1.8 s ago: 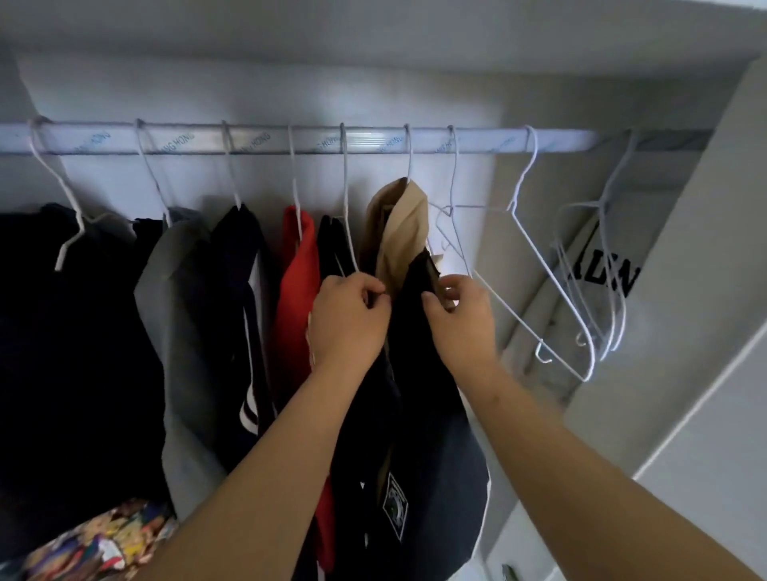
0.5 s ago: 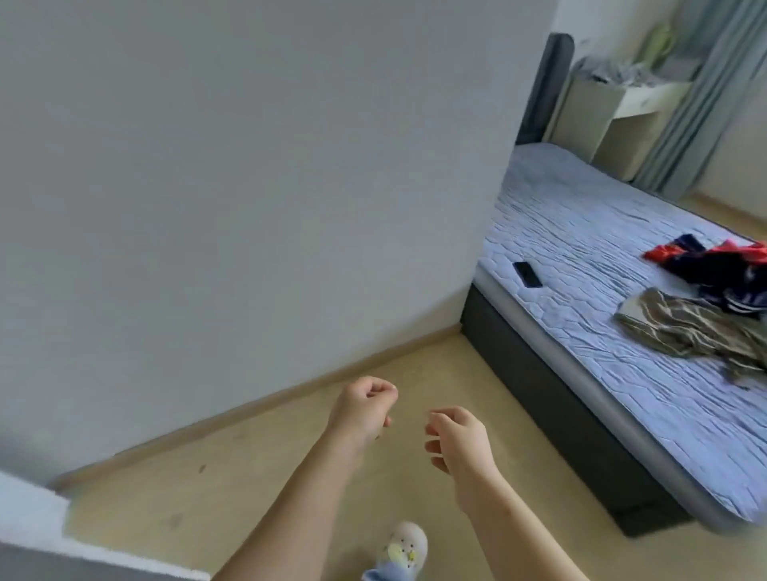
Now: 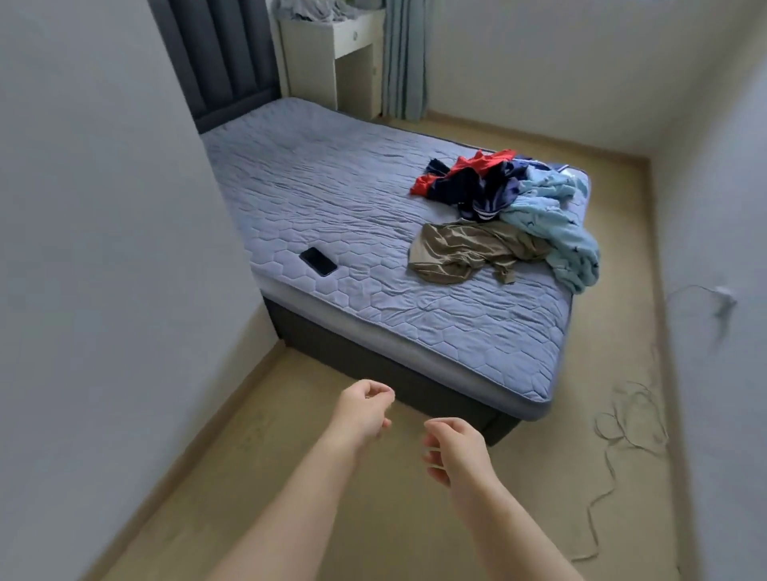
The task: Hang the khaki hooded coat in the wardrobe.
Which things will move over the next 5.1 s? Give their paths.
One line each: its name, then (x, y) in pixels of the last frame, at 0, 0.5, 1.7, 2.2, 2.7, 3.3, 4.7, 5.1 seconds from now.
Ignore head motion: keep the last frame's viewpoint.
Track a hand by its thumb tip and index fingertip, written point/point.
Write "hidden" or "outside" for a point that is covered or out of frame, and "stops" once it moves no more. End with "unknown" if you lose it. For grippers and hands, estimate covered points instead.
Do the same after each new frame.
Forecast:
khaki hooded coat: (473, 249) (473, 249) (473, 249) (473, 249) (488, 255) (496, 237) (483, 76) (484, 134)
left hand: (387, 391)/(393, 395) (563, 307)/(570, 308) (524, 231)/(531, 228) (493, 253)/(479, 242) (476, 264)/(476, 264) (465, 226)/(469, 221) outside (486, 32)/(459, 54)
right hand: (427, 432)/(422, 429) (598, 340)/(599, 338) (558, 234)/(557, 232) (521, 241)/(517, 230) (512, 254)/(514, 253) (502, 211)/(504, 215) outside (540, 20)/(526, 25)

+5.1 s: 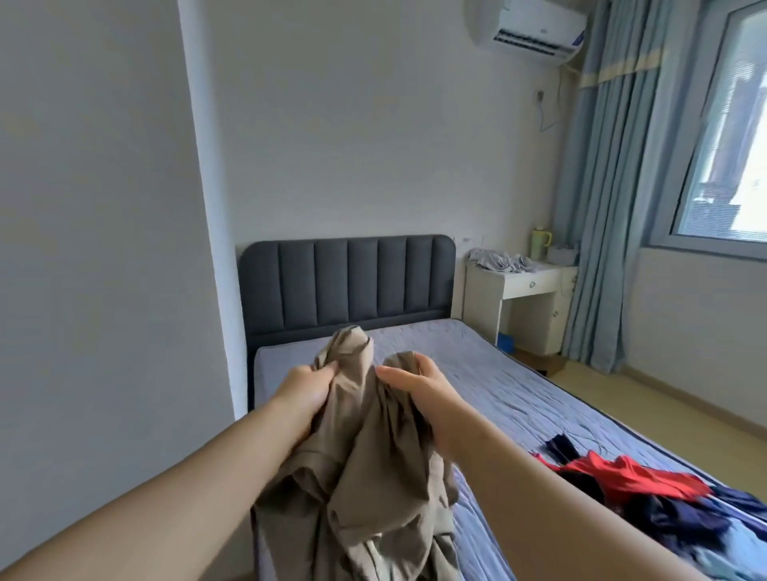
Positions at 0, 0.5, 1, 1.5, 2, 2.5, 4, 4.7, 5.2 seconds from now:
khaki hooded coat: (360, 467) (422, 501) (405, 485) (428, 493) (435, 488) (411, 461) (326, 423) (226, 469) (88, 503)
left hand: (336, 359)/(326, 368) (418, 391)/(405, 408) (397, 393)/(415, 416) (441, 426)/(435, 410) (414, 419)/(417, 422) (372, 389)/(370, 388) (315, 361)/(311, 343) (156, 300)/(173, 299) outside
right hand: (371, 369)/(385, 364) (452, 442)/(453, 453) (440, 455)/(440, 459) (462, 412)/(449, 416) (471, 413)/(455, 426) (476, 382)/(461, 405) (341, 292)/(332, 301) (255, 339)/(256, 345) (157, 458)/(155, 475)

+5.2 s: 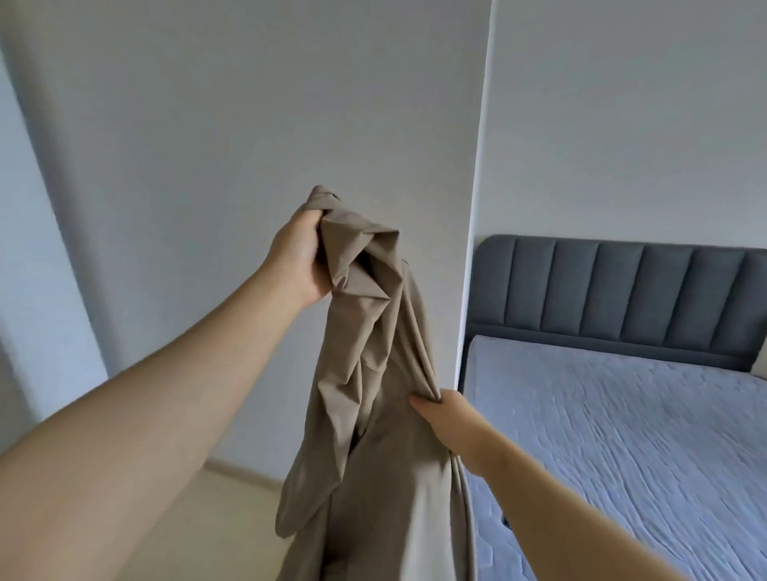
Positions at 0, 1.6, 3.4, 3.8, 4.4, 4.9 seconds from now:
khaki hooded coat: (374, 407) outside outside outside outside outside
left hand: (345, 204)/(328, 219) outside outside outside outside outside
right hand: (413, 396)/(407, 407) outside outside outside outside outside

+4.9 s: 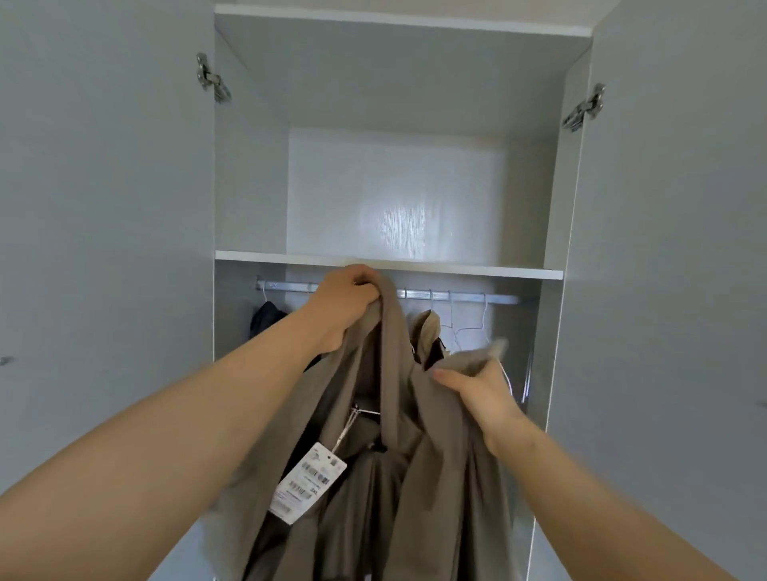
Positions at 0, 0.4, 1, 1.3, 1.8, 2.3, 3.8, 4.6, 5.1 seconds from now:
khaki hooded coat: (378, 443) (392, 443) (414, 442) (397, 429) (398, 415) (430, 440) (452, 466) (433, 401) (443, 410)
white wire hanger: (453, 333) (453, 333) (453, 333) (453, 333) (453, 333) (453, 333) (453, 333) (453, 333) (466, 342)
left hand: (374, 288)/(389, 284) (404, 322)/(406, 316) (379, 393)/(387, 391) (330, 299)/(345, 300) (410, 261)/(421, 252) (383, 411)/(387, 411) (403, 419)/(387, 412) (419, 333)/(430, 333) (411, 348)/(424, 348)
right hand: (429, 371)/(447, 362) (420, 358)/(411, 362) (472, 322)/(462, 315) (481, 354)/(491, 349) (401, 378)/(394, 367) (450, 301)/(449, 305) (482, 366)/(485, 373) (472, 369)/(472, 369) (469, 362)/(465, 359)

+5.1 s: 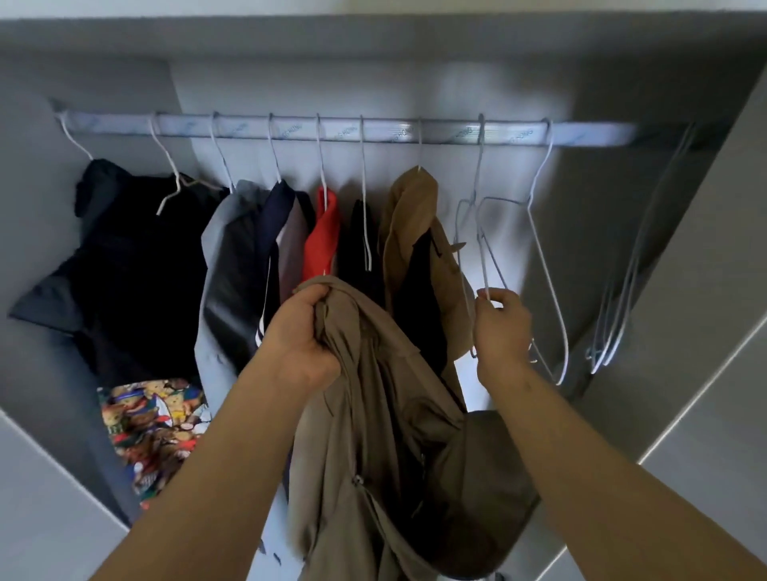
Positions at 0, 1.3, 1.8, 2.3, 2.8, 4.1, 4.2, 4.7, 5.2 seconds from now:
khaki hooded coat: (395, 443) outside outside outside outside outside outside outside outside
white wire hanger: (479, 258) (462, 394) outside outside outside outside outside outside outside
left hand: (338, 281)/(367, 284) (327, 403)/(340, 408) outside outside outside outside outside (261, 580)/(307, 542) outside
right hand: (484, 296)/(476, 289) (479, 529)/outside outside outside outside outside outside outside outside

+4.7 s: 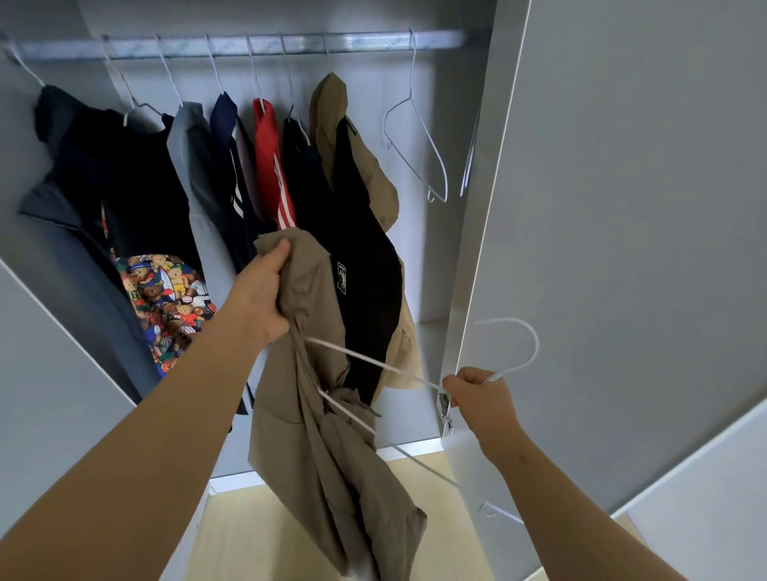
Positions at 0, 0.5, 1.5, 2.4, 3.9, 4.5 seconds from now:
khaki hooded coat: (321, 413) (343, 387) (367, 366) (376, 395) (322, 339) (279, 330)
white wire hanger: (419, 407) (413, 395) (432, 353) (447, 366) (382, 221) (280, 210)
left hand: (291, 240)/(309, 245) (362, 237)/(386, 247) (279, 252)/(283, 242) (357, 285)/(339, 306) (334, 183)/(346, 174) (203, 150)/(221, 155)
right hand: (448, 384)/(457, 400) (410, 347)/(418, 364) (447, 289)/(466, 310) (468, 295)/(472, 319) (390, 363)/(426, 332) (411, 302)/(396, 307)

